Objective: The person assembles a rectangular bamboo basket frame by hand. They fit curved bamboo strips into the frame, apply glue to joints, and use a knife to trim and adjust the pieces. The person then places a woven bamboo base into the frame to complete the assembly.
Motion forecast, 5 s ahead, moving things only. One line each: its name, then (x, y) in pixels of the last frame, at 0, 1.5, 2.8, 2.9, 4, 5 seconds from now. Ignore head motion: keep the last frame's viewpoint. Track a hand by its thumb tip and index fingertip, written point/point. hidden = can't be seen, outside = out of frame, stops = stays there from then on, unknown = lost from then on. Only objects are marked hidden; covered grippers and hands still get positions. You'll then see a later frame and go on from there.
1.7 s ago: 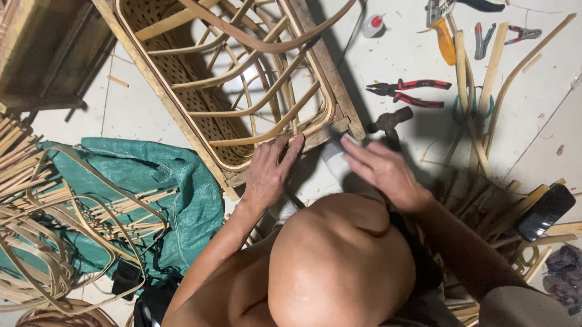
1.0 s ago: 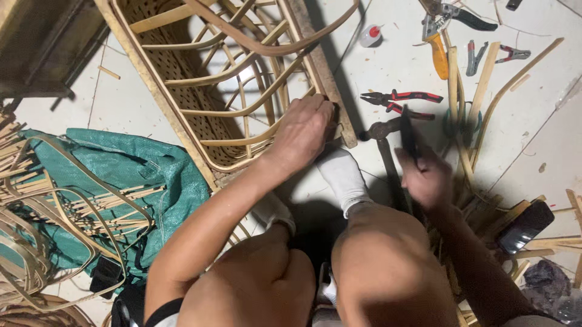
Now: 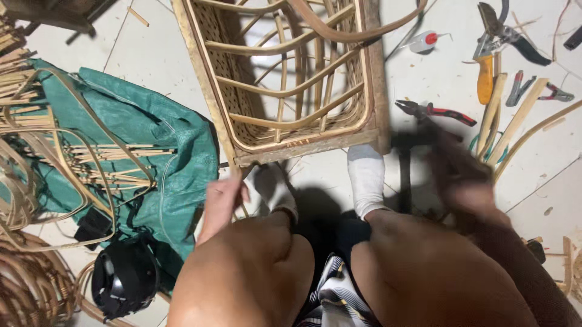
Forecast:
wooden mold holding a woven bamboo basket: (282, 59) (290, 37) (295, 34) (293, 32) (284, 33) (273, 33)
knife with dark blade and wooden handle: (450, 150) (372, 147) (371, 137) (371, 139) (362, 140) (375, 131)
left hand: (240, 172)/(249, 194) (311, 152)/(317, 128) (311, 149)/(291, 125) (310, 149)/(290, 125) (303, 154)/(283, 133) (321, 145)/(336, 119)
right hand: (421, 153)/(427, 121) (373, 157)/(375, 151) (367, 146)/(364, 152) (366, 146)/(362, 153) (361, 146)/(363, 148) (369, 156)/(374, 127)

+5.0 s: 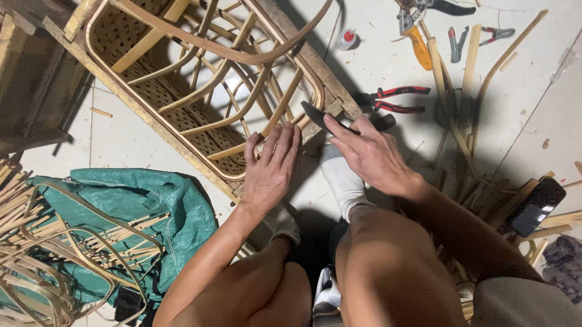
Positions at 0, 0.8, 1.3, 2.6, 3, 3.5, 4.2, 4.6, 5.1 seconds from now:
wooden mold holding a woven bamboo basket: (205, 77) (202, 75) (200, 69) (214, 76) (214, 80) (220, 79) (230, 84) (241, 83) (247, 77)
knife with dark blade and wooden handle: (332, 125) (382, 137) (353, 120) hidden hidden hidden hidden hidden hidden
small glue bottle with red nozzle: (346, 39) (346, 39) (346, 39) (381, 54) (351, 69) (348, 68) (330, 89) (325, 102) (331, 96)
left hand: (292, 154)/(294, 128) (307, 100)/(318, 96) (246, 138)/(251, 131) (259, 177)/(252, 169) (259, 186)/(248, 175) (263, 191)/(248, 178) (267, 186)/(229, 169) (271, 183)/(210, 171) (274, 177)/(213, 161)
right hand: (337, 149)/(329, 122) (382, 149)/(384, 121) (363, 139)/(350, 117) (377, 72)/(378, 43) (366, 70)/(348, 51) (371, 66)/(349, 49) (350, 84)/(327, 70) (340, 102)/(326, 84) (353, 91)/(336, 79)

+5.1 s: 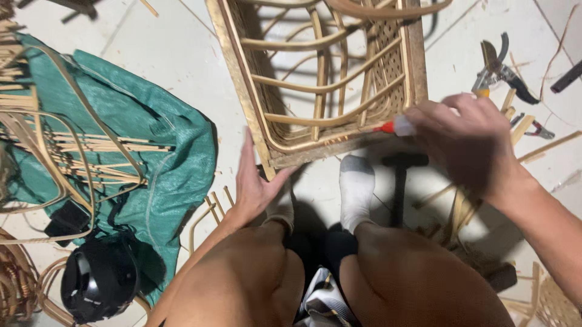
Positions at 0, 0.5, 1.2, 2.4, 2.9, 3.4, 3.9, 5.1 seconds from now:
wooden mold holding a woven bamboo basket: (318, 64) (308, 44) (297, 49) (281, 54) (285, 62) (333, 49) (348, 44) (301, 65)
small glue bottle with red nozzle: (402, 125) (470, 70) (437, 66) (427, 72) (437, 83) (434, 64) (438, 60) (438, 60)
left hand: (295, 169)/(245, 126) (269, 164)/(236, 115) (209, 89)/(207, 78) (250, 149)/(218, 118) (239, 124)/(230, 109) (253, 101)/(247, 80) (259, 98)/(260, 85) (268, 150)/(245, 109)
right hand: (420, 131)/(416, 114) (457, 76)/(473, 60) (434, 84)/(449, 58) (409, 70)/(426, 55) (416, 87)/(428, 79) (433, 76)/(448, 39) (462, 159)/(462, 142) (383, 175)/(400, 147)

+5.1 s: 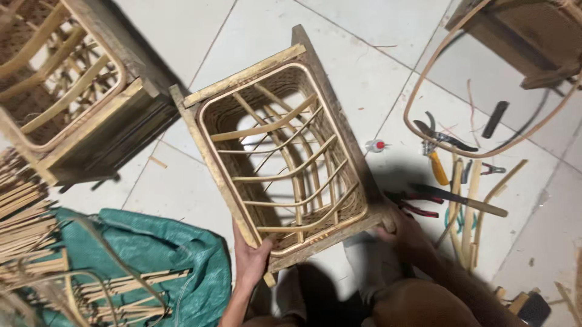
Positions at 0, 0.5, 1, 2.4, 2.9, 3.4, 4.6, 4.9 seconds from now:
wooden mold holding a woven bamboo basket: (280, 159) (308, 155) (294, 86) (202, 5) outside outside hidden hidden
empty rectangular wooden mold: hidden hidden hidden hidden outside outside (294, 93) (274, 142)
left hand: (270, 238)/(243, 208) (272, 235)/(245, 193) (243, 157)/(222, 116) (207, 41)/(181, 9) (191, 10)/outside outside (260, 170)/(249, 151) (271, 236)/(263, 219)
right hand: (375, 230)/(381, 202) (385, 224)/(394, 202) (361, 184)/(372, 156) (336, 22)/outside unknown

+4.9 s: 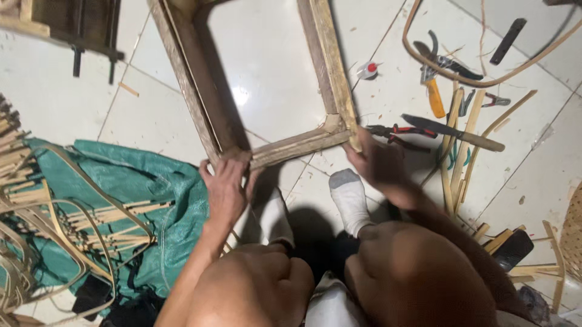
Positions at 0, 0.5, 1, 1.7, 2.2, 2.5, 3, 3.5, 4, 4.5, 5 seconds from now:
small glue bottle with red nozzle: (367, 71) (367, 71) (367, 71) (505, 86) (549, 145) (550, 130) stops
large bent rattan hoop: (464, 82) (464, 82) (464, 82) (464, 82) (464, 82) (464, 82) (443, 55) (322, 119) (317, 158) (316, 110) (308, 109)
empty rectangular wooden mold: (259, 68) (255, 92) (258, 82) (232, 89) (223, 90) (221, 92) (248, 68) (297, 53) stops
left hand: (257, 171)/(249, 152) (249, 190)/(218, 171) (242, 163)/(210, 151) (191, 10)/outside (182, 14)/(142, 19) (180, 15)/(137, 23) (178, 6)/(135, 24) (214, 76)/(217, 56) (224, 78)/(218, 55) (221, 96)/(217, 62) (215, 102)/(206, 66)
right hand: (350, 152)/(358, 133) (399, 184)/(408, 170) (374, 159)/(369, 145) (476, 94)/(486, 95) (531, 139)/(558, 144) (505, 116)/(518, 113) (556, 33)/(542, 40) (425, 34)/(419, 45) (423, 110)/(414, 119) (403, 18)/(389, 20) (377, 15)/(365, 19)

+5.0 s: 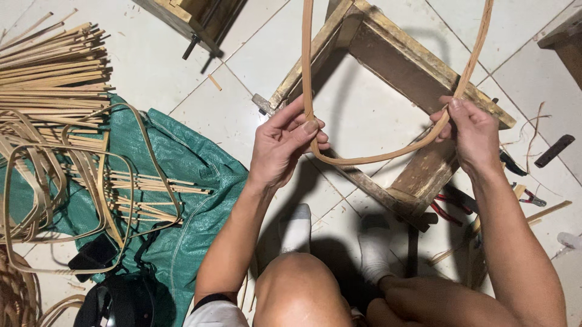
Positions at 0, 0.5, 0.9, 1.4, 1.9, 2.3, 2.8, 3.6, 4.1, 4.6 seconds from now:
large bent rattan hoop: (377, 158) (359, 143) (240, 121) (156, 109) (164, 109) (153, 116) (144, 137) stops
empty rectangular wooden mold: (387, 109) (387, 109) (387, 109) (387, 109) (387, 109) (387, 109) (387, 109) (365, 125) (360, 135) (355, 138)
left hand: (310, 127)/(310, 97) (271, 125)/(259, 105) (200, 135)/(195, 130) (130, 111)/(132, 113) (140, 101)/(137, 100) (128, 112)/(124, 108) (151, 132)/(129, 137) (321, 190)/(300, 169) (269, 197)/(256, 158) (286, 205)/(283, 188)
right hand: (453, 102)/(439, 101) (454, 104)/(450, 88) (393, 140)/(393, 123) (393, 151)/(393, 140) (392, 151)/(392, 141) (392, 152)/(391, 142) (388, 156)/(389, 147) (386, 209)/(386, 190) (382, 215)/(385, 193) (388, 216)/(390, 199)

